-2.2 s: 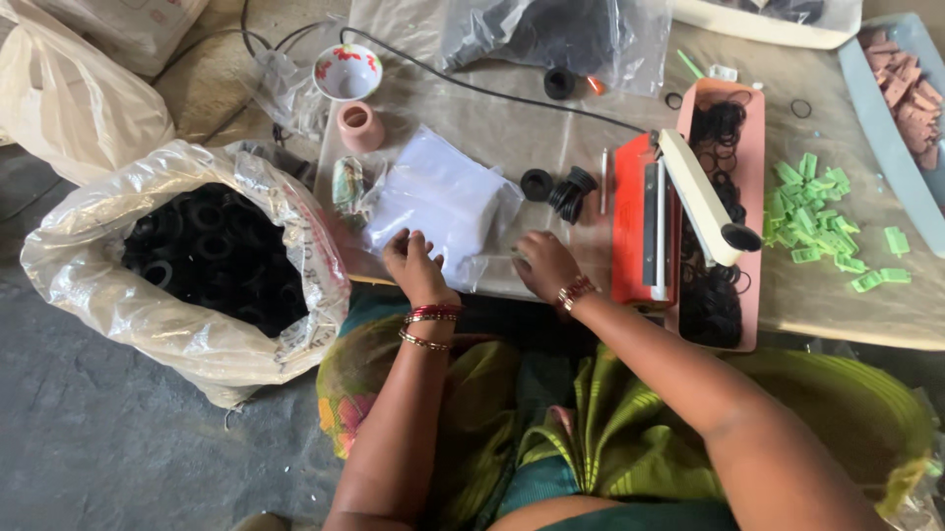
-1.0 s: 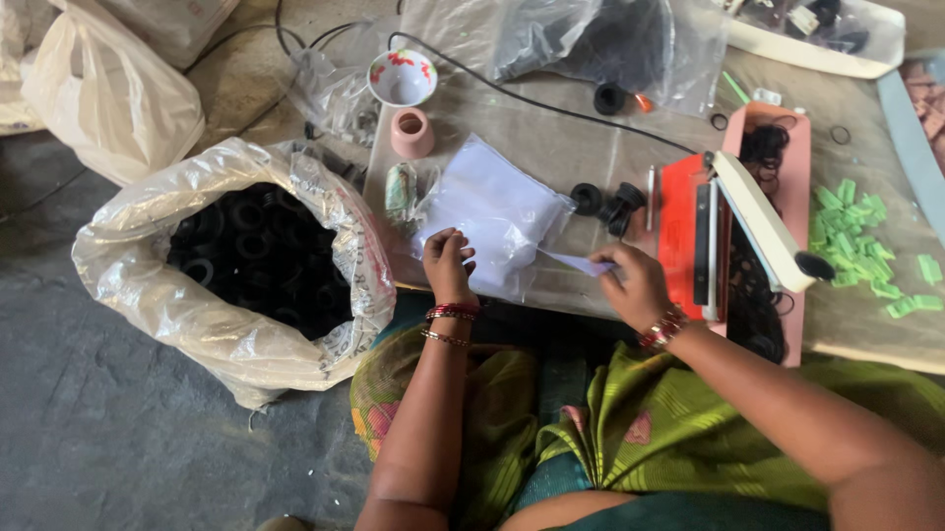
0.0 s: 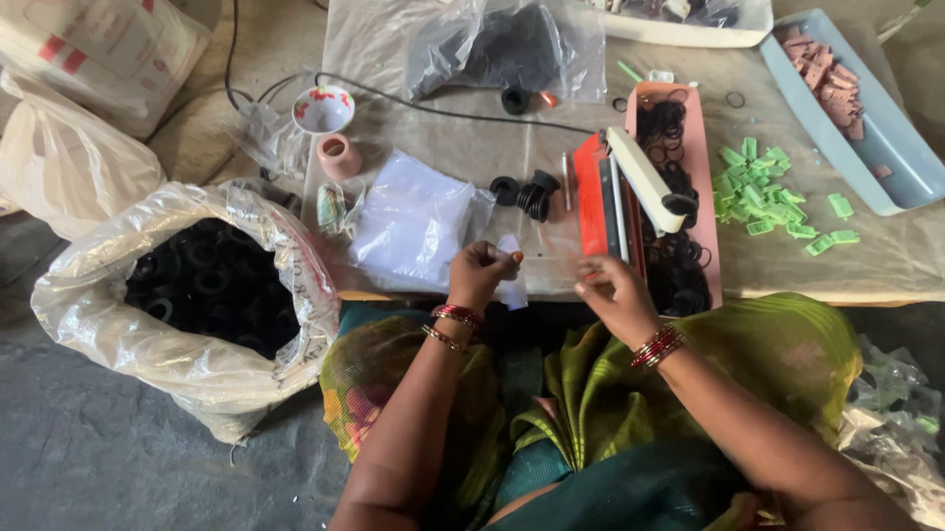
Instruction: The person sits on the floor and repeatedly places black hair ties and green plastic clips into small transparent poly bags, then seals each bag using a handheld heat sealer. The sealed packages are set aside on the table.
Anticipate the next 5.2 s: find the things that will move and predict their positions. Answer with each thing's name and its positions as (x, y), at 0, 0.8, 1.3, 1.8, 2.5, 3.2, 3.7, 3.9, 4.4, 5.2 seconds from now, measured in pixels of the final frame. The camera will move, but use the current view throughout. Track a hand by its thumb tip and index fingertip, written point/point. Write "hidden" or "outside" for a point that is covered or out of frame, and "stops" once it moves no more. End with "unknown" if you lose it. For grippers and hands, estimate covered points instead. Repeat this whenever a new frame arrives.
small transparent poly bag: (509, 274) (552, 264) (564, 258) (569, 276) (518, 237) (504, 205) (521, 213) (534, 230) (557, 270) (560, 264)
orange and white plastic clip: (548, 99) (548, 99) (548, 99) (548, 99) (548, 99) (546, 119) (545, 136) (558, 195) (579, 234) (578, 226)
left hand: (519, 254)/(505, 264) (565, 252)/(551, 261) (565, 247)/(553, 249) (569, 253)/(567, 254) (507, 226)/(514, 216) (492, 212)/(497, 201) (503, 208)/(508, 199) (516, 216)/(523, 209) (557, 234)/(555, 232) (570, 239)/(564, 222)
right hand: (578, 288)/(584, 263) (569, 274)/(574, 242) (573, 247)/(576, 233) (575, 235)/(572, 236) (569, 237)/(558, 233) (531, 132)/(537, 115) (549, 147)/(551, 143) (571, 205)/(560, 202) (591, 239)/(579, 238) (580, 235)/(576, 227)

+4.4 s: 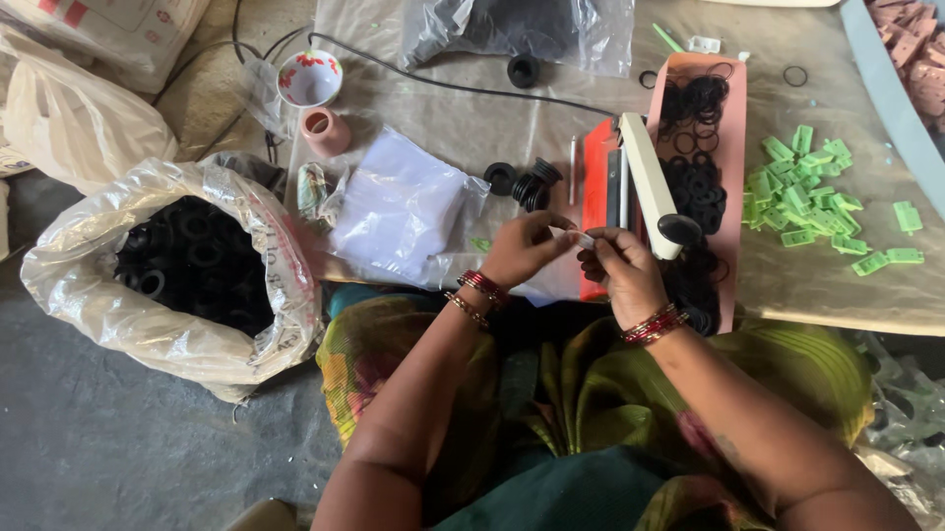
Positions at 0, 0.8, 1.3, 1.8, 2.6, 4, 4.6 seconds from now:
small transparent poly bag: (558, 273) (560, 268) (560, 269) (561, 272) (557, 272) (538, 270) (562, 250)
orange and white plastic clip: (583, 237) (581, 231) (583, 230) (584, 231) (572, 229) (561, 224) (784, 176)
right hand: (599, 242)/(586, 238) (586, 238)/(583, 227) (584, 237)/(582, 227) (589, 234)/(583, 230) (585, 240)/(587, 226) (567, 248)/(568, 242) (783, 198)/(787, 191)

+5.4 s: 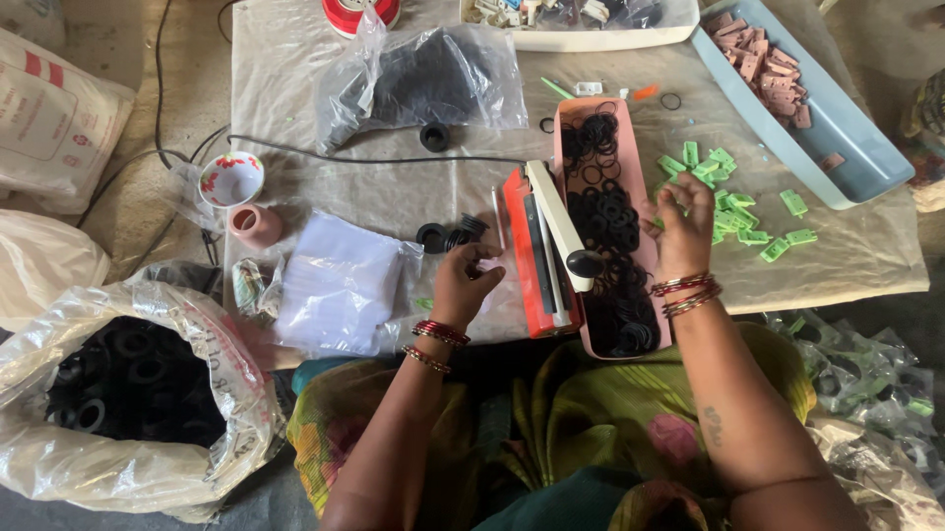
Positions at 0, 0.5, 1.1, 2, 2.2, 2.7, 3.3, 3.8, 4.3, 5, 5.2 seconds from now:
small transparent poly bag: (493, 274) (490, 285) (476, 285) (481, 299) (478, 294) (455, 289) (443, 283) (467, 300) (466, 291) (478, 298) (480, 295)
orange and white plastic clip: (644, 93) (673, 52) stops
thick black ribbed rubber ring: (458, 239) (458, 239) (458, 239) (458, 239) (458, 239) (458, 239) (458, 239) (469, 274) (484, 289) (467, 281) (469, 285)
left hand: (500, 272)/(495, 255) (490, 282)/(486, 262) (478, 277)/(471, 253) (471, 285)/(473, 264) (460, 280)/(465, 267) (423, 280)/(433, 279) (420, 277)/(437, 272) (446, 284)/(455, 264) (462, 293)/(473, 268) (454, 287)/(463, 257) (452, 288)/(461, 258)
right hand: (669, 187)/(686, 173) (512, 360)/(514, 340) (488, 303)/(489, 289) (491, 323)/(485, 305) (486, 329)/(479, 316) (491, 280)/(487, 266) (478, 267)/(481, 263) (496, 290)/(492, 287) (484, 290)/(479, 286) (484, 279)/(494, 265) (486, 275)/(494, 255)

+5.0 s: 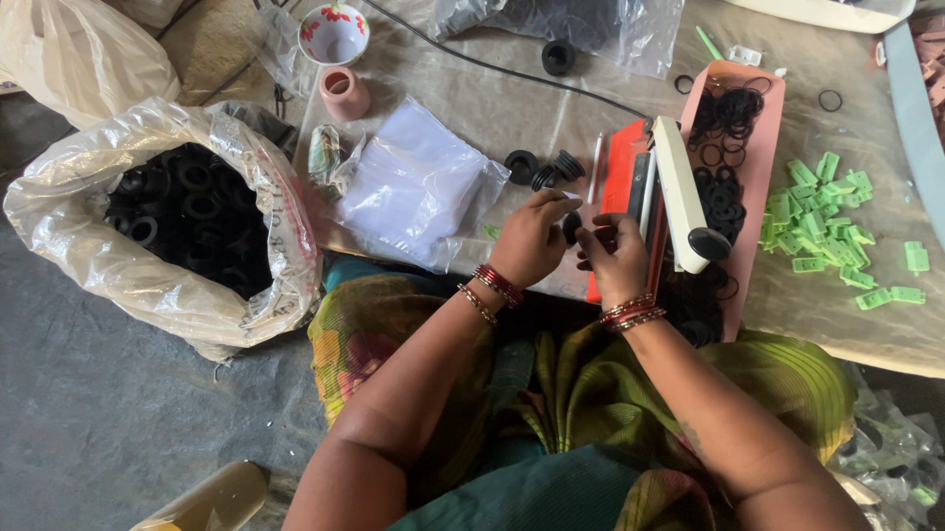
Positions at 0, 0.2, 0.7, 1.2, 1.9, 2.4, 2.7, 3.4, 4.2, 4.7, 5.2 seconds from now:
small transparent poly bag: (570, 248) (574, 246) (573, 244) (562, 249) (581, 230) (584, 228) (577, 225) (586, 222) (597, 219) (589, 229) (584, 245)
thick black ribbed rubber ring: (570, 227) (571, 231) (567, 241) (563, 250) (574, 228) (580, 227) (575, 223) hidden hidden hidden hidden
bunch of thin black hair ties: hidden hidden hidden hidden hidden hidden hidden (694, 236) (767, 211) (834, 187) (619, 319)
left hand: (554, 229)/(577, 201) (552, 229)/(575, 201) (555, 228)/(569, 205) (554, 223)/(564, 219) (564, 220)/(580, 196) (568, 222)/(581, 189) (569, 221)/(581, 187) (576, 222)/(585, 225) (584, 212)/(601, 201) (576, 220)/(596, 206) (573, 235)/(589, 222)
right hand: (580, 231)/(595, 221) (585, 228)/(602, 210) (586, 234)/(597, 227) (604, 286)/(608, 277) (669, 286)/(669, 278) (687, 240)/(688, 238) (684, 243)/(686, 243) (700, 225)/(696, 216) (703, 151)/(710, 151) (867, 166)/(863, 191) (628, 302)/(613, 298)

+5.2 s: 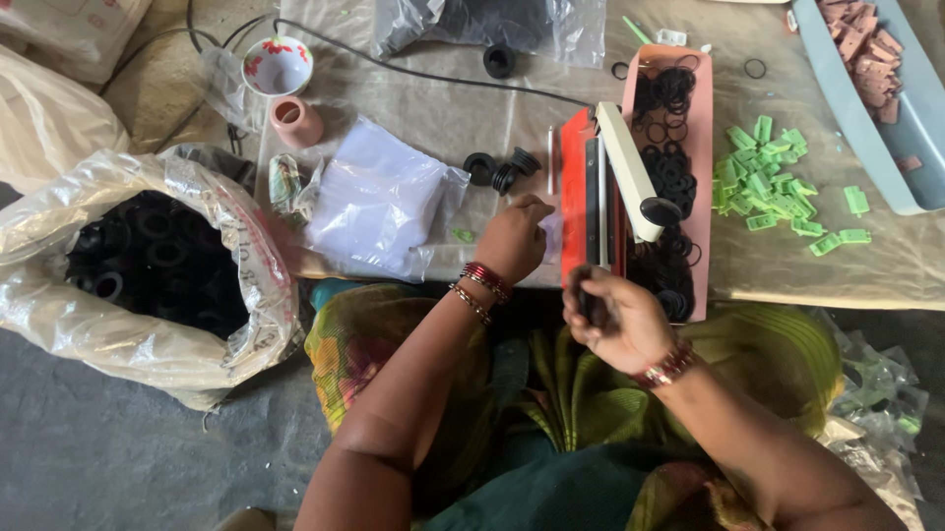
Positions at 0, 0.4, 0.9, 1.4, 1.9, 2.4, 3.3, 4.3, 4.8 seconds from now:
small transparent poly bag: (548, 236) (555, 242) (561, 238) (545, 221) (543, 218) (544, 211) (552, 215) stops
bunch of thin black hair ties: (589, 298) (568, 245) (565, 240) hidden hidden hidden hidden hidden hidden
left hand: (536, 228)/(549, 213) (541, 239)/(558, 220) (549, 234)/(562, 211) (529, 222)/(540, 200) (529, 216)/(538, 192) (528, 212)/(539, 194) (534, 213)/(545, 195) stops
right hand: (595, 281)/(581, 280) (591, 222)/(569, 225) (586, 217)/(561, 218) (816, 199)/(809, 191) (711, 226)/(717, 193) (733, 245)/(719, 240) (717, 272)/(727, 257) (721, 244)/(722, 224) (716, 249)/(727, 230)

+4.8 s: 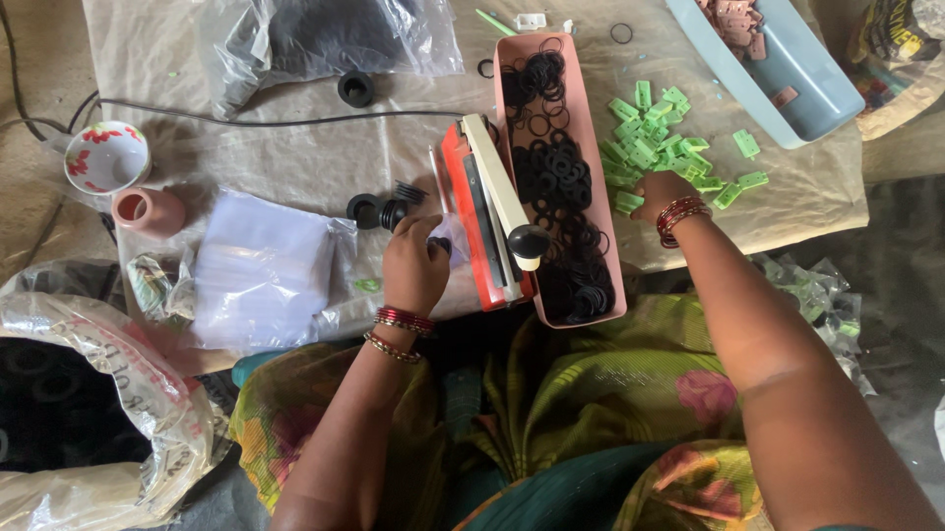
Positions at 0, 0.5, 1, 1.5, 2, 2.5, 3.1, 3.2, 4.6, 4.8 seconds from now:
small transparent poly bag: (450, 240) (447, 242) (450, 241) (451, 247) (447, 263) (446, 260) (451, 256) (443, 273) (437, 290) (440, 297)
thick black ribbed rubber ring: (439, 248) (436, 250) (441, 245) (439, 254) hidden hidden hidden hidden (399, 289) (401, 294)
bunch of green plastic clips: hidden hidden (647, 179) (721, 119) (455, 258) (443, 240) (451, 261) (444, 271) (439, 300) (440, 306)
left hand: (431, 244)/(438, 221) (431, 244)/(438, 221) (430, 246)/(439, 222) (429, 251)/(435, 228) (428, 259)/(434, 235) (435, 256)/(438, 224) (445, 254)/(447, 231) (426, 238)/(425, 221) (417, 298)/(412, 263) (421, 304)/(419, 262)
right hand: (633, 218)/(639, 196) (631, 217)/(636, 195) (643, 201)/(651, 178) (691, 128)/(704, 117) (471, 279)/(465, 262) (454, 260)/(457, 250) (461, 261)/(462, 251) (461, 270)/(452, 255) (462, 295)/(464, 285) (458, 299)/(457, 284)

